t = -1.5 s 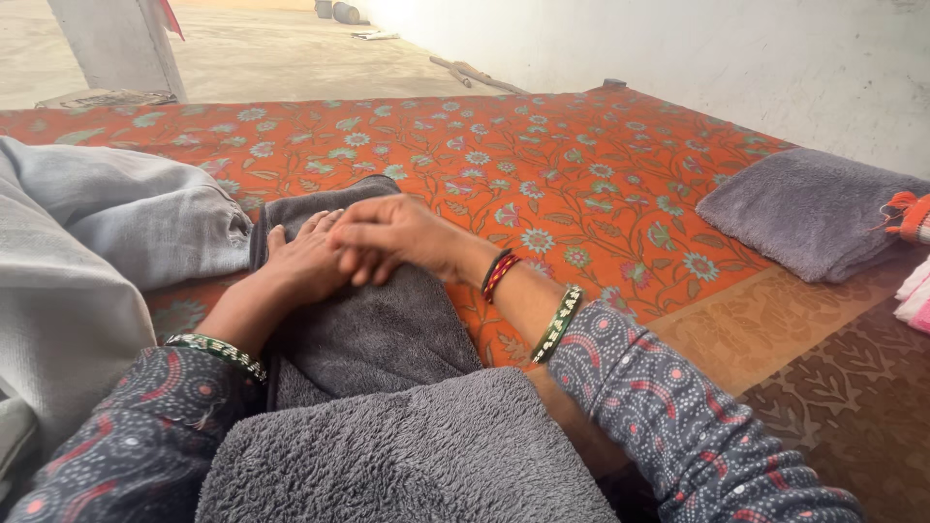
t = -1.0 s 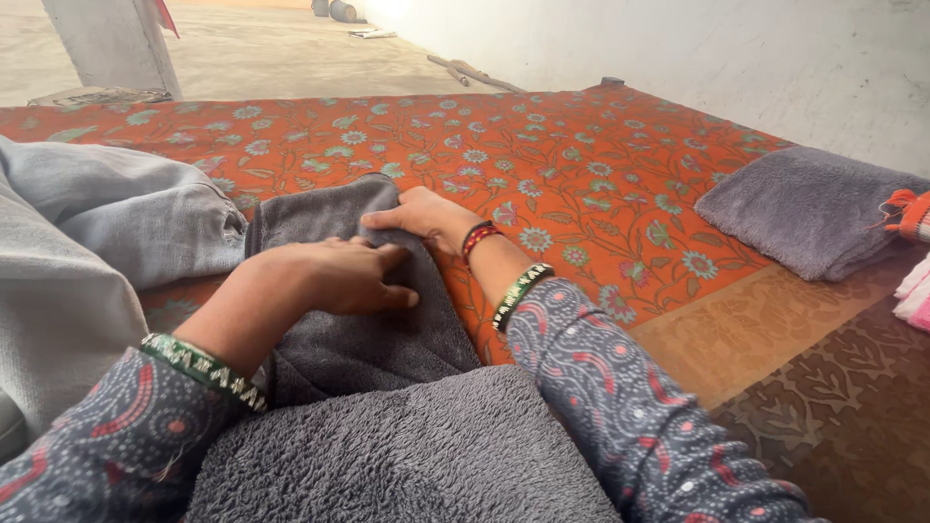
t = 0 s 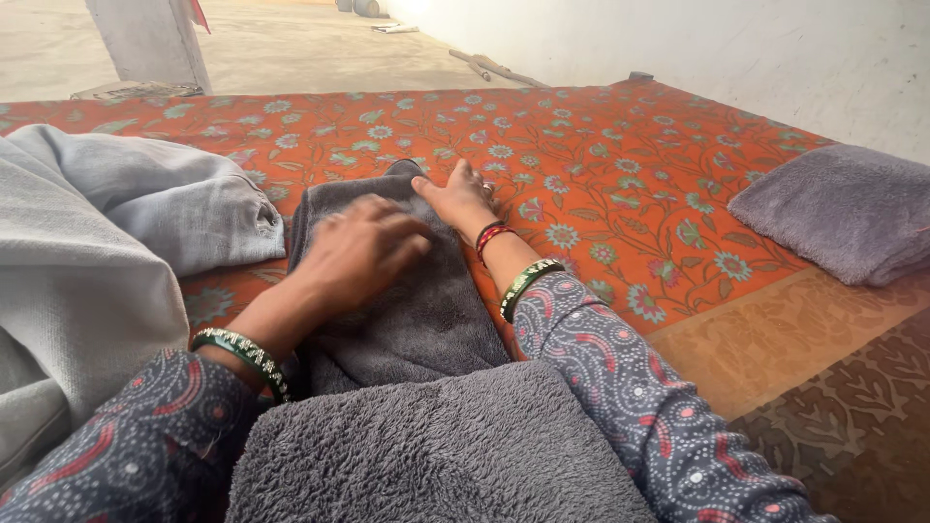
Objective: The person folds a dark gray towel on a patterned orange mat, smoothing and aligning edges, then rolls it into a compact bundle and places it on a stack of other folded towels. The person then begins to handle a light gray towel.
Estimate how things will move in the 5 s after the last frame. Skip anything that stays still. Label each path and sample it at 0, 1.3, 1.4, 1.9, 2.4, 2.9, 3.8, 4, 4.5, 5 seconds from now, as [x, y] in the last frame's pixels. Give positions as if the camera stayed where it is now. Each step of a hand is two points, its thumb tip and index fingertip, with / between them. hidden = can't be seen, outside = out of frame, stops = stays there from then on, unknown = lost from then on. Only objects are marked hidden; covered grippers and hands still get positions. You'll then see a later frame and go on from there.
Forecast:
left hand: [423, 248]/[422, 229] [334, 249]/[361, 230] [327, 265]/[351, 254] [337, 216]/[338, 200] [321, 219]/[336, 179] [353, 287]/[350, 242] [340, 227]/[365, 194] [359, 260]/[393, 248] [334, 259]/[325, 247] [321, 201]/[314, 186]
right hand: [416, 189]/[459, 165] [398, 229]/[394, 223] [396, 239]/[394, 218] [392, 230]/[378, 181] [436, 196]/[393, 195] [449, 217]/[431, 221] [466, 196]/[438, 185] [468, 204]/[429, 192] [435, 215]/[409, 173] [354, 223]/[352, 184]

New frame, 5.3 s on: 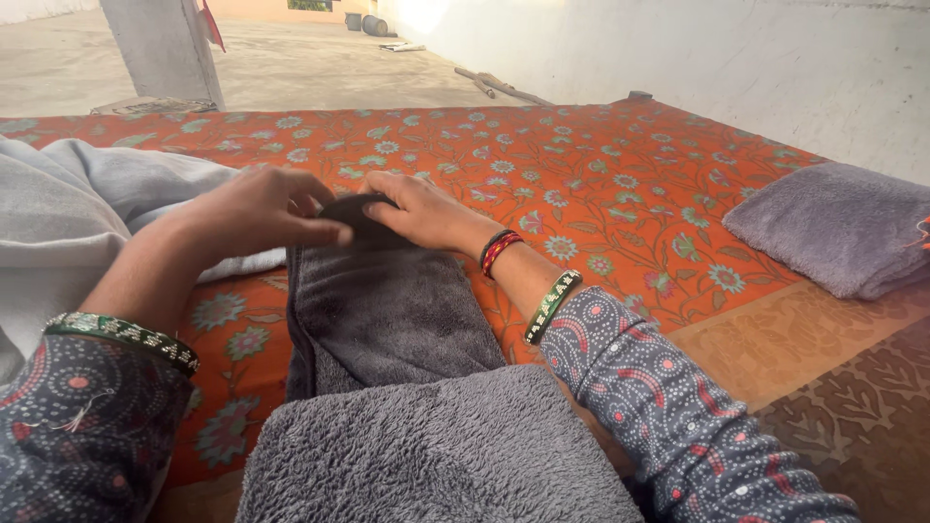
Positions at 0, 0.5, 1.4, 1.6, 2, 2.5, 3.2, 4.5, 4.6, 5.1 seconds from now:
dark gray towel: [410, 385] [404, 381] [400, 383] [404, 381] [446, 447] [420, 458] outside outside outside [398, 426]
left hand: [340, 237]/[323, 207] [279, 194]/[270, 204] [311, 235]/[291, 181] [361, 230]/[332, 185] [481, 412]/[482, 324] [375, 392]/[330, 454] [375, 450]/[312, 439] outside outside/[526, 378] [394, 345]/[403, 284]
right hand: [363, 211]/[363, 201] [367, 166]/[390, 120] [402, 211]/[412, 170] [399, 229]/[419, 182] [400, 316]/[361, 292] [412, 433]/[378, 431] [504, 477]/[493, 381] [525, 477]/[463, 502] [531, 420]/[479, 453] [518, 378]/[477, 420]

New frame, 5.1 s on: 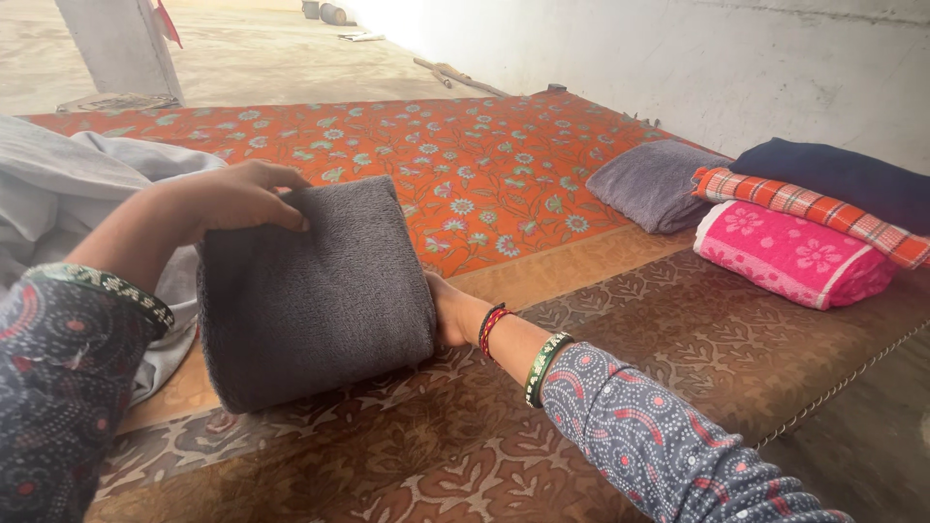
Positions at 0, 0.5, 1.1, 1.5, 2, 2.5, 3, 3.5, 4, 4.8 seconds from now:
dark gray towel: [320, 291] [329, 298] [321, 317] [314, 300] [325, 314] [325, 357] [334, 345] [324, 323] [324, 332] [312, 332]
left hand: [306, 227]/[316, 201] [330, 216]/[328, 195] [352, 265]/[339, 221] [264, 277]/[228, 246] [276, 294]/[233, 257] [221, 306]/[219, 320] [273, 268]/[245, 288] [246, 190]/[241, 166] [273, 232]/[261, 202] [311, 246]/[310, 232]
right hand: [404, 273]/[381, 304] [407, 275]/[388, 306] [378, 248]/[395, 238] [361, 274]/[397, 241] [382, 306]/[389, 281] [401, 277]/[403, 294] [346, 240]/[367, 261] [341, 190]/[340, 179] [332, 193]/[333, 168] [303, 265]/[317, 263]

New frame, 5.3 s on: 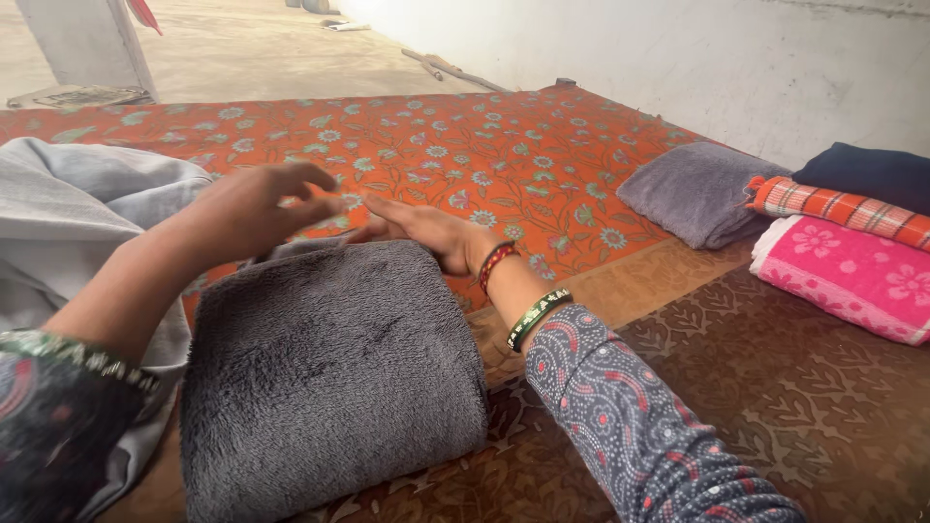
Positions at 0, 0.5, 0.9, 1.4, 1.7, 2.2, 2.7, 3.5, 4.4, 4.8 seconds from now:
dark gray towel: [331, 375] [332, 347] [327, 344] [358, 317] [351, 317] [390, 323] [387, 313] [390, 321] [362, 382] [368, 380]
left hand: [340, 216]/[331, 190] [396, 497]/[454, 341] [367, 449]/[460, 357] [273, 389]/[359, 336] [395, 393]/[375, 293] [302, 350]/[353, 290] [425, 364]/[400, 261] [390, 355]/[403, 320] outside/[377, 500] [377, 384]/[426, 305]
right hand: [358, 201]/[342, 248] [374, 251]/[390, 227] [355, 227]/[361, 255] [438, 268]/[466, 230] [451, 265]/[474, 219] [448, 358]/[466, 331] [446, 434]/[455, 408] [460, 439]/[458, 402] [449, 491]/[438, 477] [446, 511]/[384, 453]

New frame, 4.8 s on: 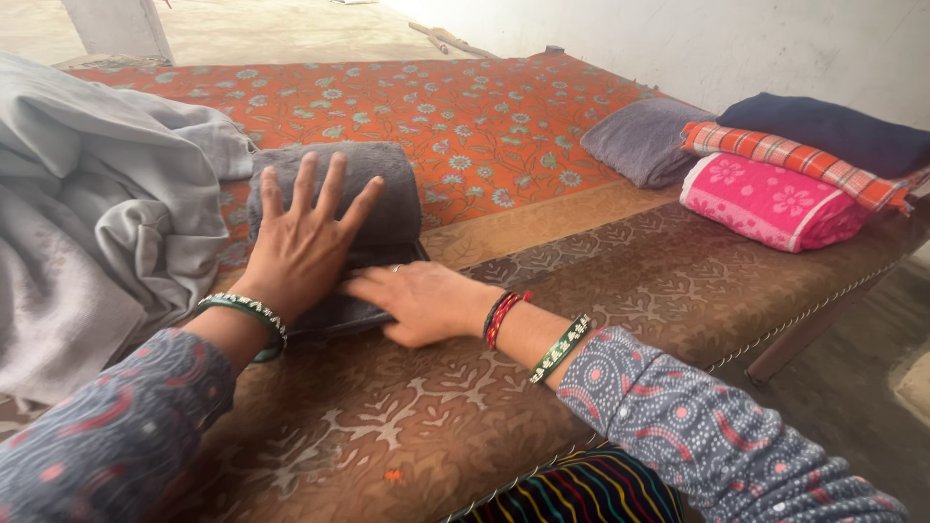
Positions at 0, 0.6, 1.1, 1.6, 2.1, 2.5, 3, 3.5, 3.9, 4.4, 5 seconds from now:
dark gray towel: [337, 230] [341, 232] [338, 236] [334, 229] [337, 231] [329, 223] [332, 230] [332, 228] [332, 226] [333, 230] [330, 210]
left hand: [344, 235]/[376, 175] [348, 204]/[370, 166] [344, 241]/[358, 179] [338, 195]/[364, 146] [346, 191]/[369, 153] [374, 226]/[363, 159] [309, 245]/[331, 206] [264, 313]/[302, 268] [254, 300]/[294, 272] [284, 316]/[309, 281] [283, 247]/[261, 284]
right hand: [393, 329]/[350, 287] [392, 342]/[331, 322] [350, 301]/[342, 299] [355, 293]/[325, 258] [355, 300]/[321, 273] [350, 303]/[315, 269] [410, 278]/[349, 275] [413, 283]/[373, 257] [415, 279]/[374, 260] [403, 287]/[373, 259] [388, 236]/[396, 241]

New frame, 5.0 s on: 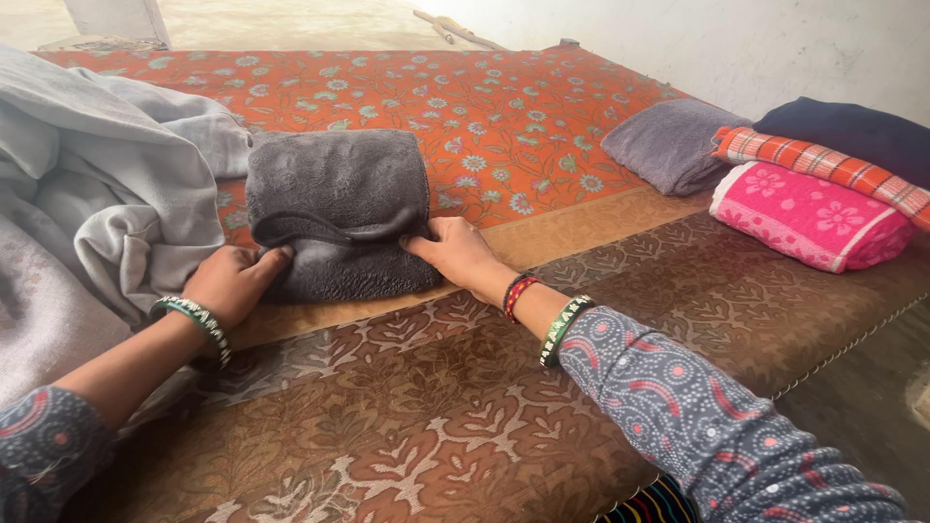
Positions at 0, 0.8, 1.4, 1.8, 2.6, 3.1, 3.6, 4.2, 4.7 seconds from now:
dark gray towel: [340, 211] [334, 197] [343, 193] [340, 179] [335, 166] [355, 182] [346, 193] [337, 183] [335, 194]
left hand: [288, 251]/[264, 289] [340, 248]/[352, 238] [336, 167]/[360, 121] [331, 155]/[353, 107] [320, 142]/[330, 81] [343, 202]/[371, 158] [348, 223]/[379, 177] [341, 254]/[354, 199] [242, 218]/[233, 225]
right hand: [403, 241]/[411, 246] [356, 293]/[352, 284] [343, 266]/[318, 242] [349, 223]/[340, 222] [290, 245]/[292, 209] [289, 261]/[297, 225] [323, 290]/[334, 261] [377, 235]/[382, 220] [305, 261]/[293, 176]

